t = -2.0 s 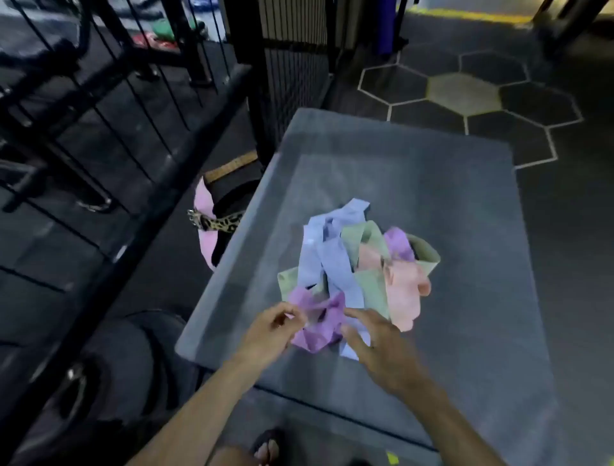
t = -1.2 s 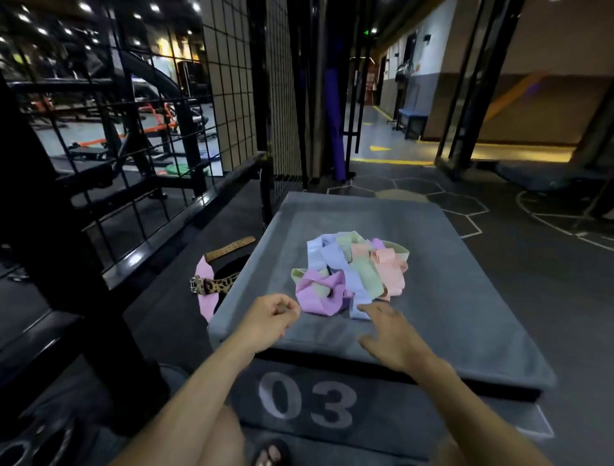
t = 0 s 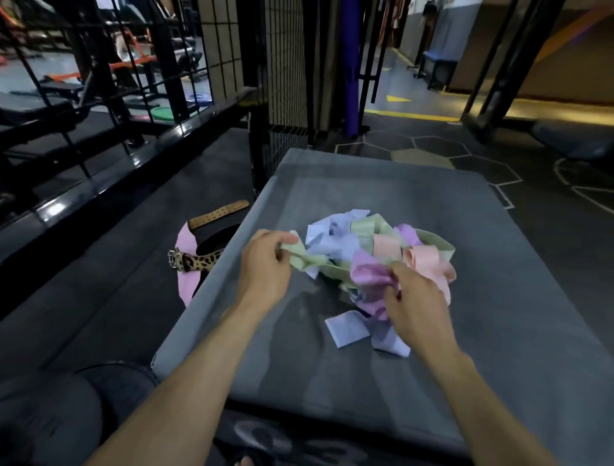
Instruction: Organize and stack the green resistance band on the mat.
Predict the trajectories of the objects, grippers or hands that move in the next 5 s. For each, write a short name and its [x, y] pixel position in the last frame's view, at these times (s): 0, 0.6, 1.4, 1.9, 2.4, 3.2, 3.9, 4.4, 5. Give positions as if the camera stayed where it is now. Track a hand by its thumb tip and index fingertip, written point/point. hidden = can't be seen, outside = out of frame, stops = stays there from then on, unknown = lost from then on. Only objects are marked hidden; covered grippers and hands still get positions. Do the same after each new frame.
green resistance band: [315, 261] [308, 265] [339, 284] [327, 287] [359, 298] [282, 305] [258, 313] [189, 290] [213, 299]
purple resistance band: [371, 282] [404, 296] [444, 319] stops
bunch of blue resistance bands: [336, 240] [336, 240] [336, 240] [336, 240] [336, 240] [336, 240] [336, 240] [336, 240] [312, 243]
left hand: [279, 252]/[295, 241] [286, 213]/[300, 206] [311, 297]/[330, 243] [310, 245]/[308, 219] [313, 228]/[320, 217] [186, 252]/[194, 258] [211, 332]/[214, 336] [204, 349]/[210, 356] [254, 335]/[256, 332]
right hand: [396, 291]/[386, 285] [418, 286]/[414, 252] [351, 272]/[342, 274] [359, 301]/[330, 254] [347, 272]/[322, 278] [359, 328]/[353, 318] [339, 254]/[338, 253] [252, 227]/[248, 228] [334, 262]/[340, 245]

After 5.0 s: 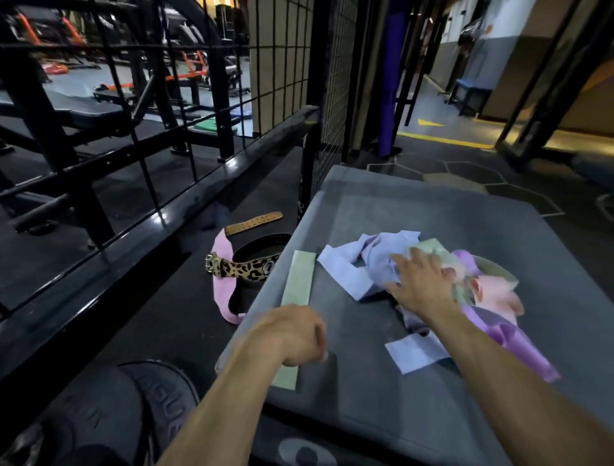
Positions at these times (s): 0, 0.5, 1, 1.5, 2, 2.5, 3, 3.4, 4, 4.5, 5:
green resistance band: hidden hidden hidden [543, 300] [535, 293] [524, 248] [438, 299] [401, 281] [360, 338] [374, 292] [315, 274]
purple resistance band: [465, 261] [466, 259] [559, 292] [559, 292] [559, 292] hidden hidden hidden hidden hidden hidden
bunch of blue resistance bands: [374, 261] [430, 294] [468, 312] [483, 324] stops
left hand: [325, 349]/[325, 347] [378, 350]/[372, 339] [409, 360]/[401, 344] [410, 344]/[407, 333] [404, 309]/[406, 312] [460, 282]/[452, 236] [410, 278]/[404, 294] [358, 329]/[366, 324] [344, 277]/[344, 262] [353, 310]/[356, 282] [305, 308]/[275, 326]
right hand: [394, 282]/[398, 265] [472, 281]/[466, 269] [466, 283]/[467, 279] [506, 247]/[523, 237] [518, 252]/[508, 246] [489, 205]/[475, 188] [453, 210]/[449, 213] [456, 213]/[448, 214] [376, 320]/[383, 323] [370, 217]/[374, 215] [359, 189]/[358, 191]

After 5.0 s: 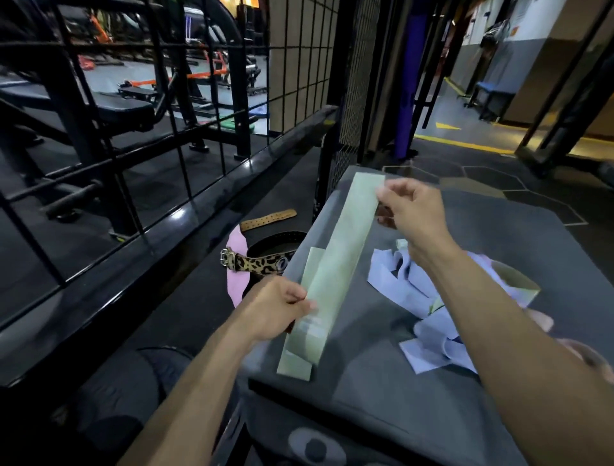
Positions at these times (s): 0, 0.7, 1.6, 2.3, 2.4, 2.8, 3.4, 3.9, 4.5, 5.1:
green resistance band: [338, 266] [310, 299] [305, 306] [321, 294] stops
green resistance band: hidden hidden hidden [439, 305] [439, 305] [444, 303] [519, 272] [480, 306] [417, 311] [395, 302]
left hand: [321, 302]/[292, 318] [301, 326]/[286, 329] [291, 323]/[281, 319] [366, 331]/[362, 325] [381, 335]/[377, 327] [395, 330]/[390, 321] [409, 295]/[416, 290] [465, 287]/[474, 298] [403, 332]/[411, 333] [328, 333]/[325, 347]
right hand: [379, 188]/[378, 189] [328, 246]/[329, 245] [320, 248]/[331, 250] [471, 300]/[464, 297] [478, 306]/[463, 296] [459, 297]/[444, 295] [546, 233]/[547, 219] [508, 229]/[501, 214] [488, 250]/[484, 245] [465, 245]/[467, 244]

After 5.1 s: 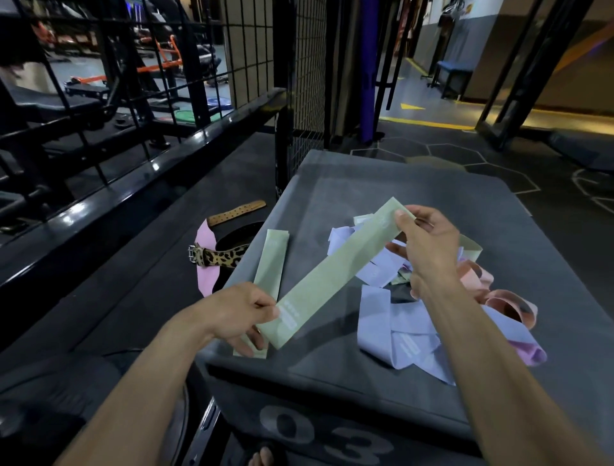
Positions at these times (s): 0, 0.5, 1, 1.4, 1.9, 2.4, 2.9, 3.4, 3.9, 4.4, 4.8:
green resistance band: [336, 272] [276, 275] [259, 288] [256, 291] [258, 290] [257, 291] [268, 276] stops
green resistance band: hidden hidden hidden hidden hidden hidden hidden [408, 278] [428, 240] [423, 247] [370, 268]
left hand: [278, 311]/[276, 324] [249, 327]/[240, 333] [248, 324]/[243, 327] [256, 325]/[222, 340] [244, 330]/[236, 330] [233, 335]/[242, 332] [291, 321]/[284, 316] [360, 310]/[358, 306] [363, 297]/[361, 295] [393, 225]/[388, 212] [378, 294]/[374, 300]
right hand: [401, 212]/[403, 211] [313, 211]/[313, 212] [275, 228]/[277, 226] [275, 233]/[277, 231] [275, 230]/[275, 232] [272, 230]/[274, 230] [356, 238]/[358, 243] [422, 280]/[416, 273] [462, 220]/[458, 218] [464, 166]/[456, 161] [422, 187]/[416, 183]

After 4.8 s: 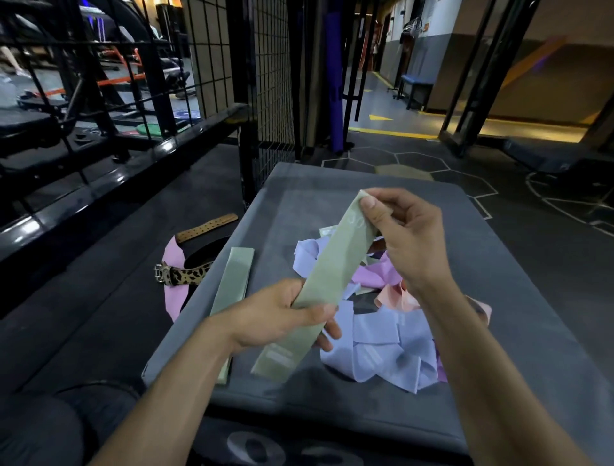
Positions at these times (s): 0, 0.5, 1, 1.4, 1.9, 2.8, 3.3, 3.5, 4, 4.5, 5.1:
green resistance band: [322, 283] [301, 284] [252, 296] [213, 294] [209, 306] [210, 292] [207, 295] [206, 295] [204, 294] [200, 295] [194, 295]
left hand: [331, 308]/[329, 314] [261, 327]/[262, 337] [215, 348]/[207, 353] [200, 342]/[191, 351] [197, 348]/[203, 355] [236, 338]/[219, 320] [241, 346]/[216, 322] [243, 345]/[216, 323] [235, 331]/[213, 323] [218, 332]/[212, 325] [217, 335]/[209, 325]
right hand: [367, 201]/[362, 197] [367, 205]/[371, 211] [307, 217]/[311, 220] [239, 225]/[246, 227] [229, 250]/[236, 249] [228, 252]/[233, 252] [227, 254]/[235, 249] [224, 253]/[233, 250] [238, 244]/[238, 244] [237, 251]/[234, 250] [235, 251]/[234, 249]

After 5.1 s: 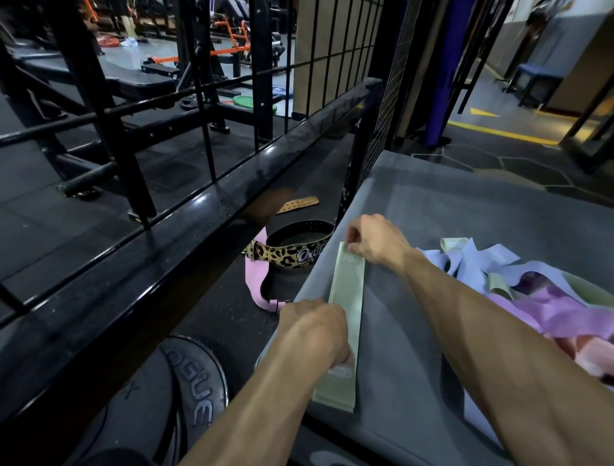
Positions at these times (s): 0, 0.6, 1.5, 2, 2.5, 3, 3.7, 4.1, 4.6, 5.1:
green resistance band: [347, 304] [348, 302] [347, 300] [344, 299] [346, 299] [438, 311] stops
green resistance band: [589, 290] [589, 290] [589, 290] [589, 290] [589, 290] [589, 290] [572, 238] [613, 257] [557, 313] [508, 314]
left hand: [342, 346]/[330, 330] [339, 346]/[334, 334] [341, 341]/[334, 324] [331, 335]/[332, 320] [342, 334]/[335, 324] [424, 333]/[405, 326] [485, 308]/[473, 310] outside/[599, 252] [555, 340]/[534, 334] [498, 256]/[507, 252]
right hand: [351, 246]/[350, 244] [353, 243]/[346, 243] [351, 242]/[346, 241] [330, 229]/[349, 233] [331, 227]/[352, 228] [511, 272]/[503, 264] outside outside outside outside

